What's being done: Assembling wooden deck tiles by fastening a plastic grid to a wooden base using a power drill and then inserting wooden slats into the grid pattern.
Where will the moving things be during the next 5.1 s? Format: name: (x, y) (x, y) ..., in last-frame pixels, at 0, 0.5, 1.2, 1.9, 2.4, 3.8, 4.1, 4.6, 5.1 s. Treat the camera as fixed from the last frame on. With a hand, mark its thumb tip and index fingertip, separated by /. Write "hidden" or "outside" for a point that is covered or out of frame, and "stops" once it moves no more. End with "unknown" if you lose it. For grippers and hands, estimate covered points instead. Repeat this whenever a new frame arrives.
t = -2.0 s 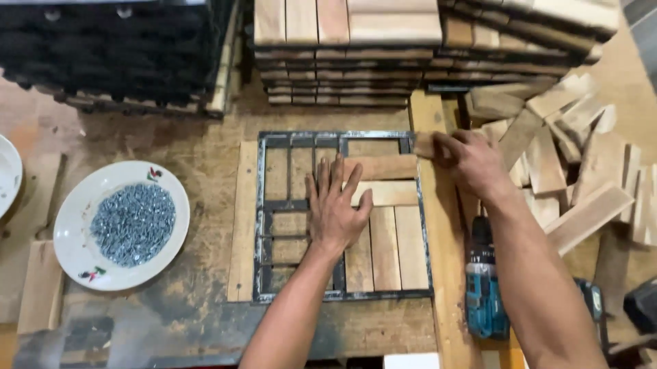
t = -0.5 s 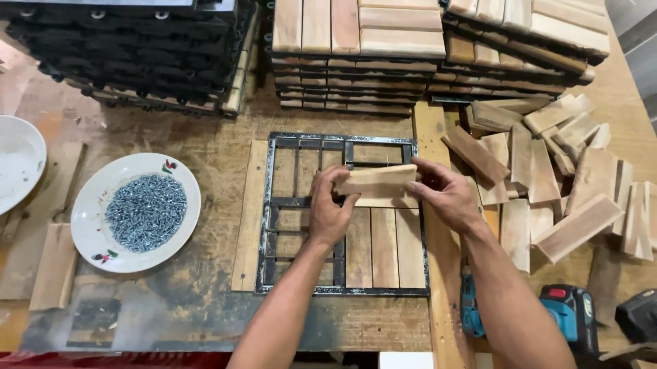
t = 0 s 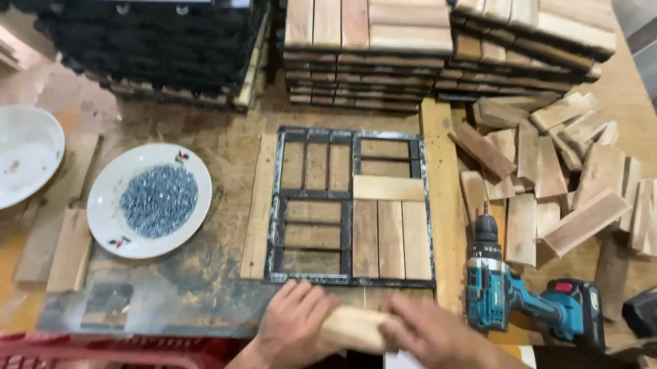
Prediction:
light wooden slat: (356, 329) (346, 349) outside hidden hidden hidden hidden hidden hidden
dark brown wooden slat: (483, 151) (483, 151) (483, 151) (469, 129) (386, 163) (390, 163) (400, 161) stops
grey-brown wooden slat: (527, 151) (527, 151) (527, 151) (527, 151) (527, 151) (527, 151) (527, 151) (540, 143) (435, 132)
left hand: (358, 337)/(335, 302) (303, 348)/(327, 353) outside/(331, 358) (363, 338)/(366, 327) (389, 178)/(364, 145) (368, 187)/(369, 144) (396, 187)/(402, 153) (420, 191)/(400, 160) (369, 171)/(363, 137)
right hand: (382, 326)/(382, 326) (389, 367)/(383, 368) (415, 271)/(421, 233) (478, 143)/(474, 146) (401, 171)/(397, 160) (407, 166)/(405, 153) (405, 178)/(406, 151) (551, 152)/(562, 153) (451, 152)/(450, 136)

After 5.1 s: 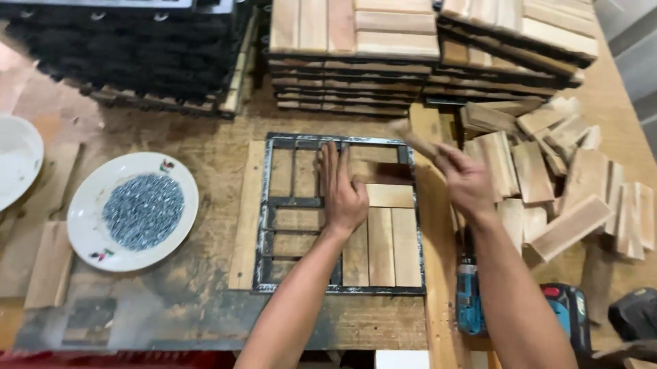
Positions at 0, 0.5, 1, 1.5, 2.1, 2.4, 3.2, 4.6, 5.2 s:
grey-brown wooden slat: (419, 141) (376, 148) (381, 153) stops
pale streaked wooden slat: hidden hidden hidden hidden hidden (490, 156) (355, 203) (328, 179) (325, 180)
brown wooden slat: hidden hidden hidden hidden hidden hidden (308, 200) (286, 199) (284, 207)
tan wooden slat: hidden hidden hidden hidden hidden hidden (289, 214) (269, 211) (290, 197)
left hand: (355, 181)/(347, 148) (365, 181)/(349, 145) (377, 177)/(366, 145) (401, 206)/(370, 162) (417, 217)/(383, 165) (414, 211)/(382, 165) (307, 179)/(317, 181) (272, 176)/(292, 174) (299, 173)/(301, 179)
right hand: (435, 161)/(434, 145) (382, 158)/(386, 152) (383, 172)/(393, 150) (453, 171)/(459, 159) (430, 184)/(435, 171) (474, 195)/(497, 181) (368, 211)/(349, 200) (364, 251)/(365, 210) (323, 217)/(323, 195)

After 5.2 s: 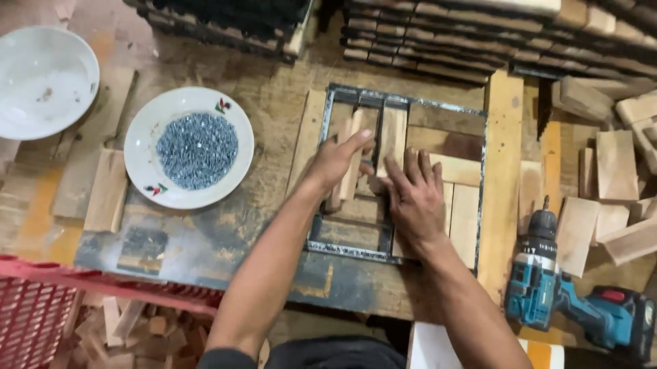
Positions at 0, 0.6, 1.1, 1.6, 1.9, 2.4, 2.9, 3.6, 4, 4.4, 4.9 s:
pale streaked wooden slat: (391, 140) (405, 125) (395, 133) stops
brown wooden slat: (341, 164) (367, 143) (363, 154) (363, 129) (363, 121) (370, 118) (369, 125) stops
tan wooden slat: (353, 154) (372, 162) (351, 175) (336, 134) (348, 117) (342, 125) (337, 133) (349, 130) (341, 130) (346, 121) (344, 110)
left hand: (371, 128)/(364, 136) (403, 141)/(387, 147) (390, 157)/(376, 156) (361, 108)/(356, 116) (362, 126)/(354, 128) (368, 134)/(363, 129) (348, 95)/(337, 97) (353, 115)/(333, 81) (357, 119)/(340, 94) (311, 92)/(317, 81) (312, 92)/(322, 80)
right hand: (381, 180)/(384, 156) (397, 168)/(402, 150) (367, 179)/(387, 152) (355, 169)/(382, 122) (356, 166)/(370, 140) (363, 171)/(363, 151) (328, 189)/(338, 149) (338, 157)/(377, 137) (320, 168)/(350, 131) (339, 141)/(349, 131) (336, 132)/(339, 136)

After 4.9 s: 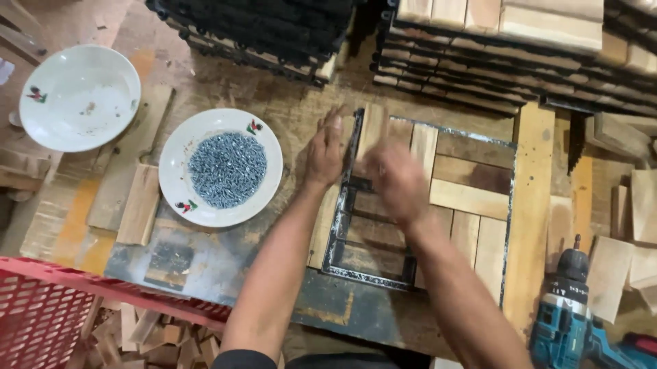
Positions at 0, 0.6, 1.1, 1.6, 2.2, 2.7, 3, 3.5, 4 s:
tan wooden slat: (370, 138) (368, 146) (366, 148) stops
pinkish wooden slat: (645, 205) (645, 205) (645, 205) (638, 197) (387, 223) (393, 210) (381, 208) stops
light wooden slat: hidden hidden hidden hidden (604, 259) (604, 259) (593, 236) (589, 284) (452, 300)
left hand: (338, 119)/(348, 106) (377, 125)/(372, 103) (380, 144)/(378, 128) (483, 207)/(442, 146) (359, 194)/(345, 164) (405, 245)/(383, 189) (427, 254)/(404, 193) (455, 269)/(445, 232) (401, 260)/(421, 253)
right hand: (361, 160)/(364, 163) (351, 194)/(363, 166) (367, 192)/(370, 164) (609, 219)/(627, 210) (396, 238)/(385, 217) (399, 230)/(410, 200) (577, 256)/(592, 214) (614, 284)/(646, 281) (477, 310)/(487, 321)

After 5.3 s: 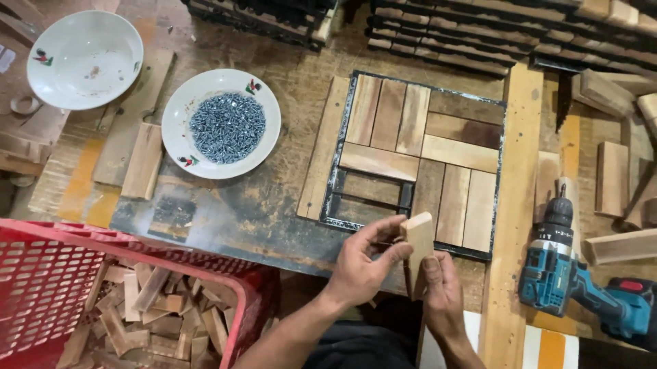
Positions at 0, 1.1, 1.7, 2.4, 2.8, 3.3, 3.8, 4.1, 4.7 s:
light wooden slat: (418, 254) (453, 229) (362, 339) hidden hidden hidden hidden hidden hidden
reddish tan wooden slat: (622, 247) (622, 247) (622, 247) outside (370, 186) (380, 181) stops
tan wooden slat: outside outside outside hidden hidden hidden outside (397, 194) (373, 228)
left hand: (409, 250)/(405, 218) (421, 334)/(423, 323) outside/(437, 350) (413, 335)/(416, 314) (374, 203)/(349, 159) (389, 216)/(387, 176) (411, 223)/(416, 167) (371, 198)/(351, 156) (350, 223)/(345, 223)
right hand: (429, 259)/(417, 266) (457, 246)/(450, 242) (615, 273)/(621, 256) outside (388, 189)/(390, 175) (392, 196)/(394, 185) outside (435, 210)/(426, 193) (408, 239)/(407, 239)

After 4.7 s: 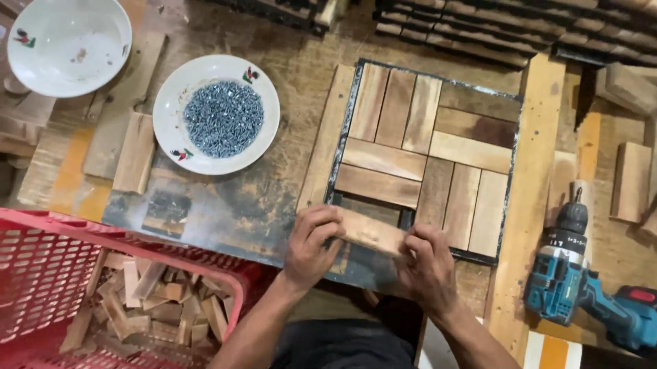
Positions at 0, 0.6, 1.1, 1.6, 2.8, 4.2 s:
tan wooden slat: (372, 233) (375, 220) (377, 212) (385, 212) hidden hidden
left hand: (347, 227)/(342, 229) (377, 237)/(392, 225) (383, 229)/(388, 216) (408, 241)/(380, 158) (429, 188)/(412, 128) outside
right hand: (407, 244)/(407, 246) (392, 280)/(393, 256) (399, 233)/(409, 224) (389, 171)/(417, 134) (426, 115)/(455, 92) outside

